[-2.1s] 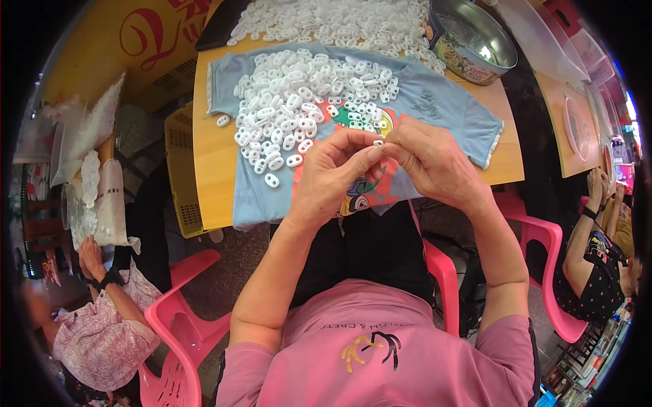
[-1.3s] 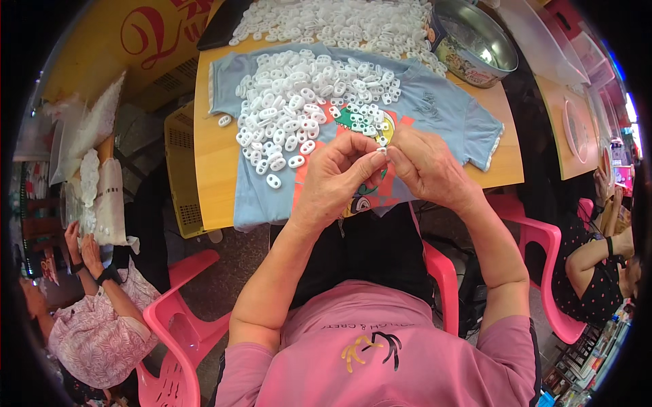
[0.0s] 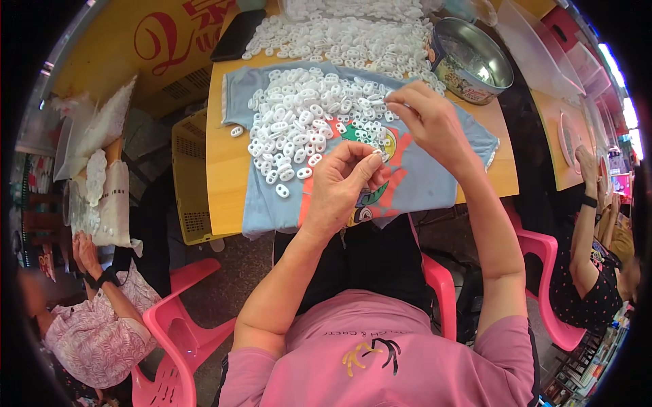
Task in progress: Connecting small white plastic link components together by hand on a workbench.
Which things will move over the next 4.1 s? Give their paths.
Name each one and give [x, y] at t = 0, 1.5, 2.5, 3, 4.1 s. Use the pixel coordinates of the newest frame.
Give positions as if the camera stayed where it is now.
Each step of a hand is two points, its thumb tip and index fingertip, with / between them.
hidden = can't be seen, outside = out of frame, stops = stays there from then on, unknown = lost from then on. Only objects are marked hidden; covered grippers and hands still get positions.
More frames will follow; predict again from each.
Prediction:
white oval plastic link shell: [387, 101] [390, 123] [383, 164] [391, 144] [376, 144]
right hand: [394, 112]/[395, 106] [394, 125]/[390, 121] [393, 168]/[391, 158] [398, 152]/[394, 136] [383, 154]/[381, 137]

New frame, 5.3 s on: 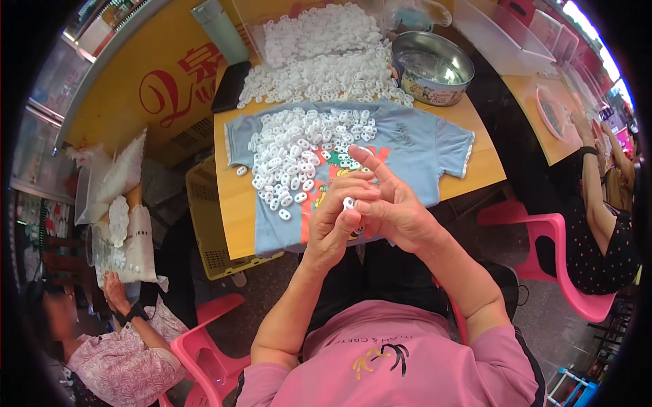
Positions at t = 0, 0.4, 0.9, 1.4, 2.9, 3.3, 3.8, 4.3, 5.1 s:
white oval plastic link shell: [348, 203] [349, 195] [185, 203] hidden hidden hidden hidden hidden hidden
small white two-hole plastic insert: hidden hidden hidden hidden [381, 137] [375, 148] [366, 166] [372, 170] [367, 171]
left hand: [354, 216]/[374, 194] [355, 206]/[372, 191] [193, 199]/[189, 190] [203, 212]/[184, 202] [338, 181]/[341, 167] [354, 172]/[358, 159] [364, 171]/[363, 164] stops
right hand: [362, 200]/[355, 150] [363, 194]/[357, 149] [378, 164]/[370, 150] [384, 125]/[384, 117] [383, 131]/[383, 124] [384, 138]/[386, 131] [377, 163]/[369, 163] [385, 166]/[374, 169] [404, 148]/[405, 145]

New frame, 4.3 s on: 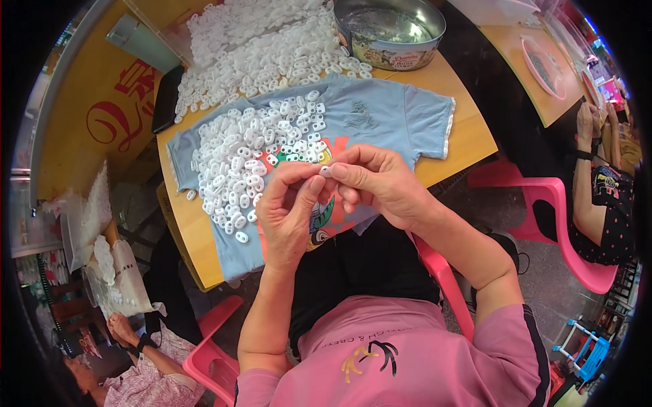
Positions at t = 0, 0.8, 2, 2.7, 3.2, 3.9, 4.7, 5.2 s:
small white two-hole plastic insert: [326, 171] [323, 170] [233, 187] [275, 193] [321, 217] [320, 219] [310, 198] [321, 175]
small white two-hole plastic insert: hidden hidden hidden hidden [310, 159] [338, 161] [333, 164] [333, 164]
left hand: [319, 179]/[315, 171] [318, 174]/[315, 167] [226, 196]/[223, 186] [266, 204]/[260, 193] [312, 224]/[306, 218] [313, 225]/[307, 218] [304, 205]/[301, 198] [313, 181]/[312, 175]
right hand: [338, 169]/[327, 173] [366, 132]/[367, 127] [319, 163]/[317, 156] [314, 140]/[310, 132] [330, 157]/[325, 147] [355, 155]/[351, 145] [357, 122]/[355, 116] [354, 112]/[349, 104]

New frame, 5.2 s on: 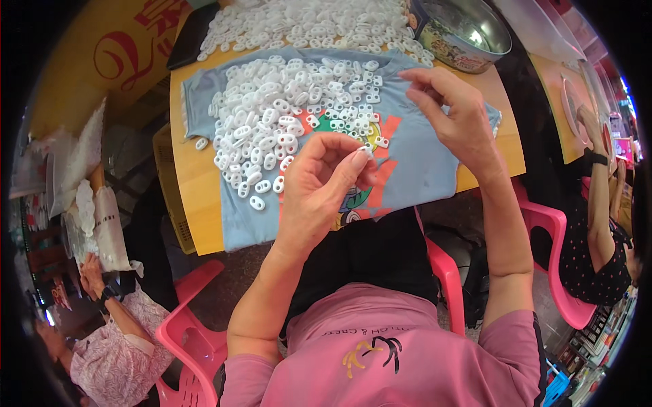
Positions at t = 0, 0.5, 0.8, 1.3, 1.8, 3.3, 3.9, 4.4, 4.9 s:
small white two-hole plastic insert: [366, 151] [358, 147] [359, 147] [358, 145] [359, 145] [350, 145] [352, 151] [344, 145] [352, 152]
left hand: [362, 156]/[360, 149] [356, 151]/[354, 144] [357, 151]/[355, 144] [356, 150]/[355, 142] [357, 150]/[354, 145] [352, 151]/[348, 148] [351, 155]/[348, 153] [347, 152]/[344, 150] [351, 157]/[350, 153]
right hand: [413, 95]/[410, 86] [415, 100]/[419, 98] [408, 111]/[398, 110] [379, 129]/[374, 139] [371, 132]/[368, 135] [358, 138]/[360, 144] [365, 145]/[372, 139] [351, 144]/[361, 145] [360, 148]/[370, 150]

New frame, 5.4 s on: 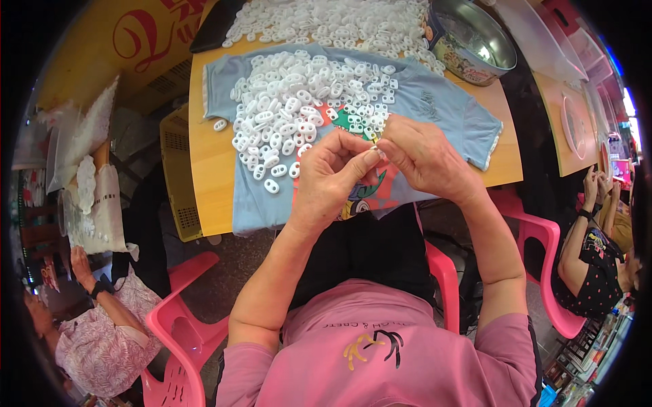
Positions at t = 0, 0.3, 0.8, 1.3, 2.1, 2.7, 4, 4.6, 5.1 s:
small white two-hole plastic insert: [375, 149] [374, 150] [370, 135] [379, 133] [373, 132] [367, 131] [361, 132] [375, 136] hidden
white oval plastic link shell: hidden hidden hidden hidden hidden [387, 94] [368, 127] [380, 129] [335, 182]
left hand: [375, 153]/[371, 150] [374, 152]/[370, 148] [368, 141]/[366, 138] [377, 137]/[373, 138] [389, 161]/[394, 134] [367, 137]/[365, 132] [361, 137]/[360, 135] [367, 145]/[374, 129] [336, 196]/[369, 166]
right hand: [380, 146]/[395, 148] [374, 147]/[389, 148] [390, 128]/[395, 129] [385, 135]/[389, 137] [305, 164]/[309, 151] [397, 99]/[386, 87] [377, 137]/[375, 122] [396, 133]/[386, 115] [359, 185]/[355, 123]

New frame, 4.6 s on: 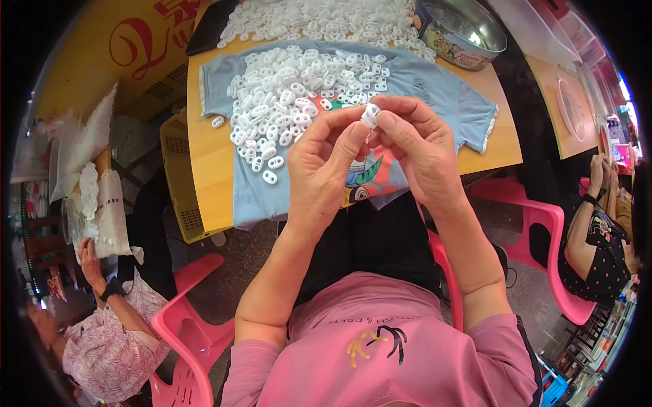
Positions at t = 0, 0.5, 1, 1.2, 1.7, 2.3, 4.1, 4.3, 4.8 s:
small white two-hole plastic insert: hidden [393, 124] [393, 124] [393, 124] [387, 128] [404, 160] [371, 123] stops
white oval plastic link shell: [372, 113] [329, 166] [251, 160] [152, 162] hidden hidden hidden hidden hidden
left hand: [359, 129]/[365, 114] [330, 177]/[362, 149] [249, 168]/[262, 132] [161, 160]/[154, 144] [154, 171]/[133, 170] [390, 168]/[392, 155] [369, 129]/[366, 125] stops
right hand: [388, 116]/[377, 100] [352, 166]/[347, 110] [358, 152]/[348, 110] [403, 112]/[400, 101] [396, 129]/[398, 121] [409, 166]/[406, 160] [386, 115]/[380, 115] [386, 116]/[380, 120] [378, 119]/[378, 123]

